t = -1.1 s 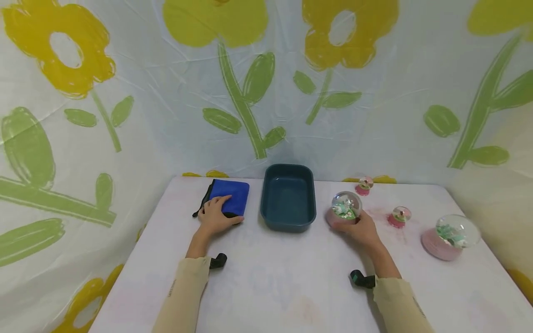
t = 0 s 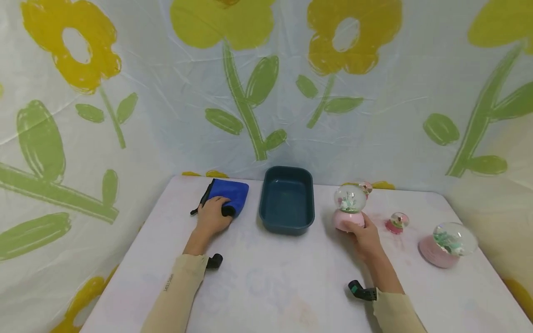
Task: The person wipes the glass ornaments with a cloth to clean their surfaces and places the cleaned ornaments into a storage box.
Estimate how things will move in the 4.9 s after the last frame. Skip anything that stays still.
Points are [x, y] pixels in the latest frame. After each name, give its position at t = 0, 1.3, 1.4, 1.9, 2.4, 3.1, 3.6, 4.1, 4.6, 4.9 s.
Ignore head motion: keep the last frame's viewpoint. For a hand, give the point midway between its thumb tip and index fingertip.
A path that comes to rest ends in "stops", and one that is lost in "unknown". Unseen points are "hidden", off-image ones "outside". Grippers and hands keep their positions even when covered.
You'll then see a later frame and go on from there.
blue cloth with black edge: [227, 198] [235, 202] [238, 205] [251, 212] [258, 212] [272, 221] [268, 229] [266, 228] [264, 232] [265, 226]
large snow globe with pink base: [350, 207] [328, 208] [322, 211] [286, 220] [282, 224] [300, 231] [289, 239] [286, 232] [281, 235] [285, 232]
left hand: [239, 208] [235, 188] [238, 187] [254, 196] [272, 207] [282, 208] [284, 217] [280, 215] [277, 213] [281, 213]
right hand: [355, 214] [338, 214] [331, 216] [299, 228] [298, 228] [312, 232] [305, 237] [307, 230] [294, 254] [303, 235]

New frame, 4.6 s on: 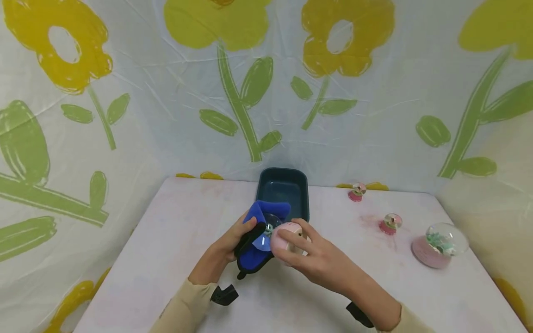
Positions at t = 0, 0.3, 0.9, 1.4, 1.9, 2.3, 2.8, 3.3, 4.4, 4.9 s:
large snow globe with pink base: [276, 237] [280, 233] [279, 237] [280, 235] [281, 241] [288, 233] [282, 231] [280, 238] [276, 225] [286, 221]
left hand: [271, 214] [276, 215] [275, 215] [278, 226] [277, 220] [279, 215] [273, 226] [276, 226] [278, 221] [275, 210]
right hand: [289, 256] [297, 236] [299, 245] [300, 227] [295, 255] [305, 241] [301, 224] [292, 258] [288, 225] [307, 222]

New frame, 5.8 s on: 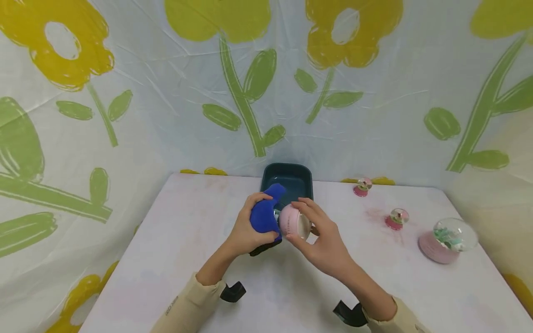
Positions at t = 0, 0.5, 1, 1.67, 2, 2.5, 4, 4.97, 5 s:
left hand: [284, 216] [279, 211] [285, 222] [273, 209] [273, 209] [279, 217] [283, 217] [282, 222] [282, 223]
right hand: [298, 222] [314, 219] [308, 211] [296, 230] [310, 215] [299, 211] [302, 219] [306, 203] [305, 203]

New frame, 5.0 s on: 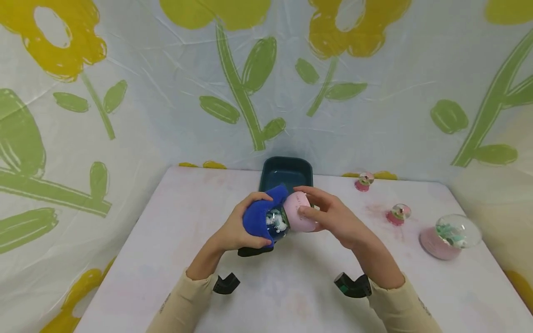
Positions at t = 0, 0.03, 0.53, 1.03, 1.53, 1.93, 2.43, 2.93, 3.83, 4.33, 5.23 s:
blue cloth with black edge: [258, 220] [258, 220] [253, 213] [254, 217] [256, 218] [256, 216] [254, 220] [259, 221] [265, 222] [261, 226] [261, 232]
large snow globe with pink base: [288, 216] [287, 216] [275, 214] [279, 208] [286, 213] [284, 215] [288, 219] [290, 222] [299, 224] [301, 223] [290, 237]
left hand: [280, 219] [280, 219] [273, 206] [263, 200] [278, 214] [277, 211] [270, 207] [277, 210] [285, 214] [278, 212] [288, 225]
right hand: [306, 199] [304, 199] [286, 220] [304, 214] [307, 201] [297, 222] [311, 230] [297, 227] [305, 224] [318, 216] [299, 240]

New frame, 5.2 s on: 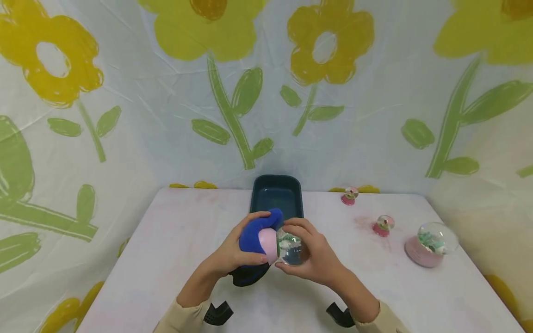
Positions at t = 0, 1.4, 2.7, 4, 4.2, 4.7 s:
blue cloth with black edge: [252, 242] [261, 253] [261, 246] [256, 255] [257, 251] [254, 243]
left hand: [277, 235] [285, 239] [286, 249] [275, 233] [275, 232] [279, 240]
right hand: [289, 248] [296, 257] [296, 249] [290, 261] [292, 251] [295, 240]

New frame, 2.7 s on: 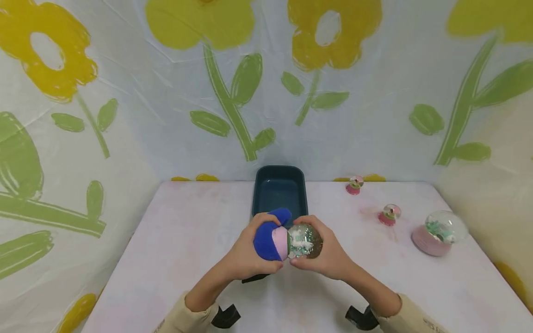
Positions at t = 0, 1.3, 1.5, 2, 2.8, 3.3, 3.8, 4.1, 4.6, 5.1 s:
blue cloth with black edge: [265, 241] [260, 250] [260, 246] [258, 239] [261, 248] [261, 243] [263, 254] [262, 248] [258, 249] [262, 255]
large snow globe with pink base: [292, 242] [286, 241] [286, 237] [288, 237] [291, 253] [291, 243] [289, 251] stops
left hand: [291, 244] [279, 227] [279, 226] [283, 235] [288, 249] [285, 246] [281, 237] [287, 242] [282, 247] [285, 241]
right hand: [301, 243] [295, 256] [297, 246] [299, 234] [295, 261] [302, 239] [298, 259] [300, 250] [294, 243] [294, 258]

